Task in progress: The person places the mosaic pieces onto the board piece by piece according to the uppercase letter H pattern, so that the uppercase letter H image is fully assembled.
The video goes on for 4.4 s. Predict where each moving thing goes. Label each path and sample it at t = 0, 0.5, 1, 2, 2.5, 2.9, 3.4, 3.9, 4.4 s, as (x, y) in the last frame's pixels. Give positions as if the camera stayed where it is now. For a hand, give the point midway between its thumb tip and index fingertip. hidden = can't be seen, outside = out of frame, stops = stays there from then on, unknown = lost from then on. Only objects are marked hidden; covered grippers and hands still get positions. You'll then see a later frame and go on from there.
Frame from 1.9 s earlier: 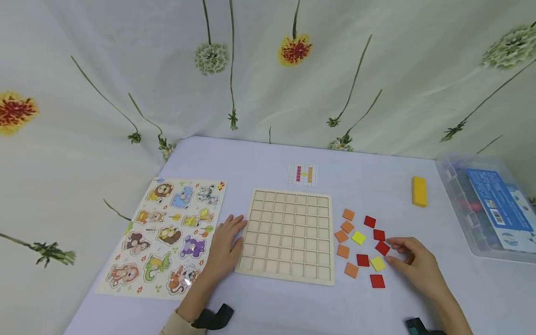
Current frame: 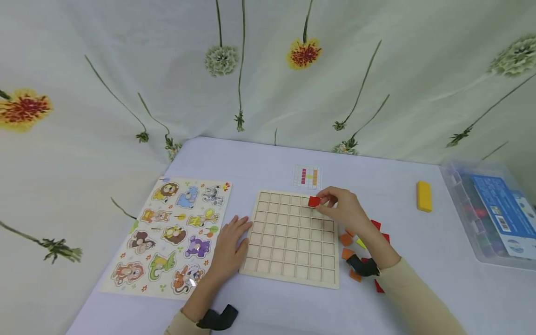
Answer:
red square tile: (314, 202) (287, 204) (284, 208) stops
red square tile: (386, 238) (386, 238) (386, 238) (386, 238) (386, 238) (386, 238) (386, 238) (384, 238) (376, 224)
right hand: (307, 203) (280, 206) (275, 209) (353, 212) (376, 231) (377, 236) (375, 239) (376, 240) (366, 227)

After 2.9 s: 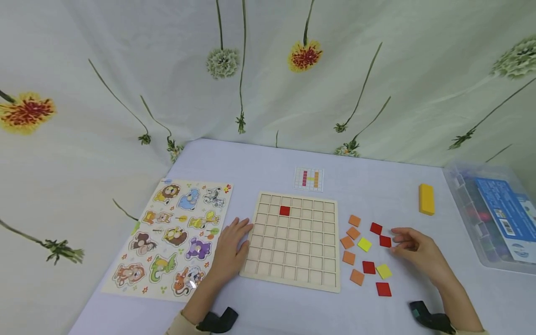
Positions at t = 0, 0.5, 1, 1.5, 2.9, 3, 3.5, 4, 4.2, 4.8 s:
red square tile: (385, 241) (385, 241) (386, 241) (377, 226) (283, 220) stops
right hand: (379, 239) (376, 242) (377, 242) (368, 229) (275, 222) (274, 223) (285, 219) (346, 213) (362, 214) (372, 223)

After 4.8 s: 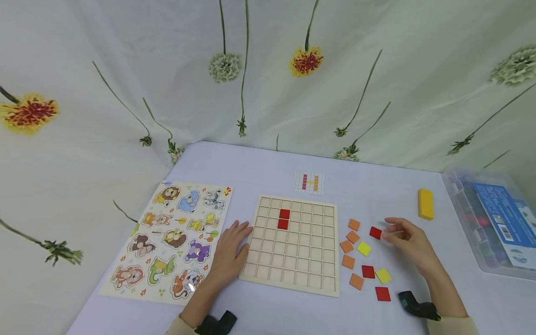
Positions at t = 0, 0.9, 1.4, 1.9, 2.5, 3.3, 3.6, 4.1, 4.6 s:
red square tile: (375, 233) (375, 232) (376, 232) (364, 225) (293, 228) (281, 235) stops
right hand: (371, 226) (367, 236) (368, 235) (354, 227) (286, 232) (273, 236) (280, 236) (337, 243) (361, 256)

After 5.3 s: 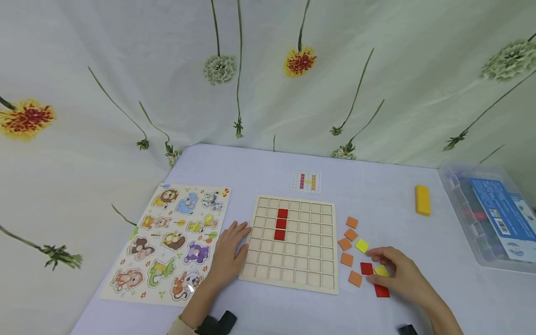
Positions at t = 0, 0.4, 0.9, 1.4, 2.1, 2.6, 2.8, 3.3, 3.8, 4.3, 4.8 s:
red square tile: (367, 268) (367, 268) (367, 266) (353, 243) (282, 246) (278, 246) stops
right hand: (354, 264) (354, 266) (355, 266) (341, 246) (275, 248) (270, 247) (271, 247) (316, 249) (370, 272) (374, 282) (370, 288)

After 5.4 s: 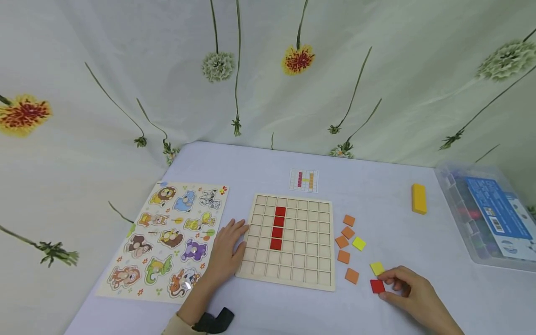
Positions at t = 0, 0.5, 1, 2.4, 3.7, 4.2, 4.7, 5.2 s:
red square tile: (378, 286) (383, 269) (329, 243) (275, 256) stops
right hand: (367, 286) (371, 270) (320, 247) (266, 258) (326, 242) (365, 247) (363, 263) (365, 266)

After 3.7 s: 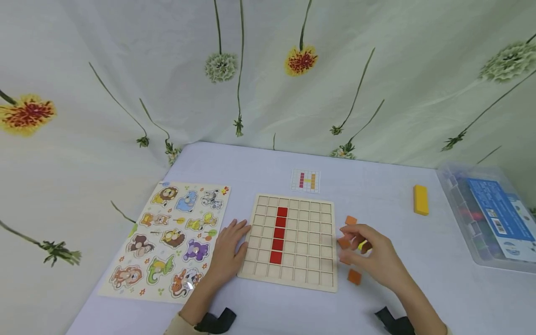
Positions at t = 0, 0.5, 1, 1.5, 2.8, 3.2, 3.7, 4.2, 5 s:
yellow square tile: (379, 269) (379, 269) (379, 269) (380, 268) (330, 228) (297, 231) (291, 233) stops
right hand: (328, 242) (367, 248) (365, 264) (367, 267) (321, 231) (289, 234) (282, 236) (285, 234) (353, 234)

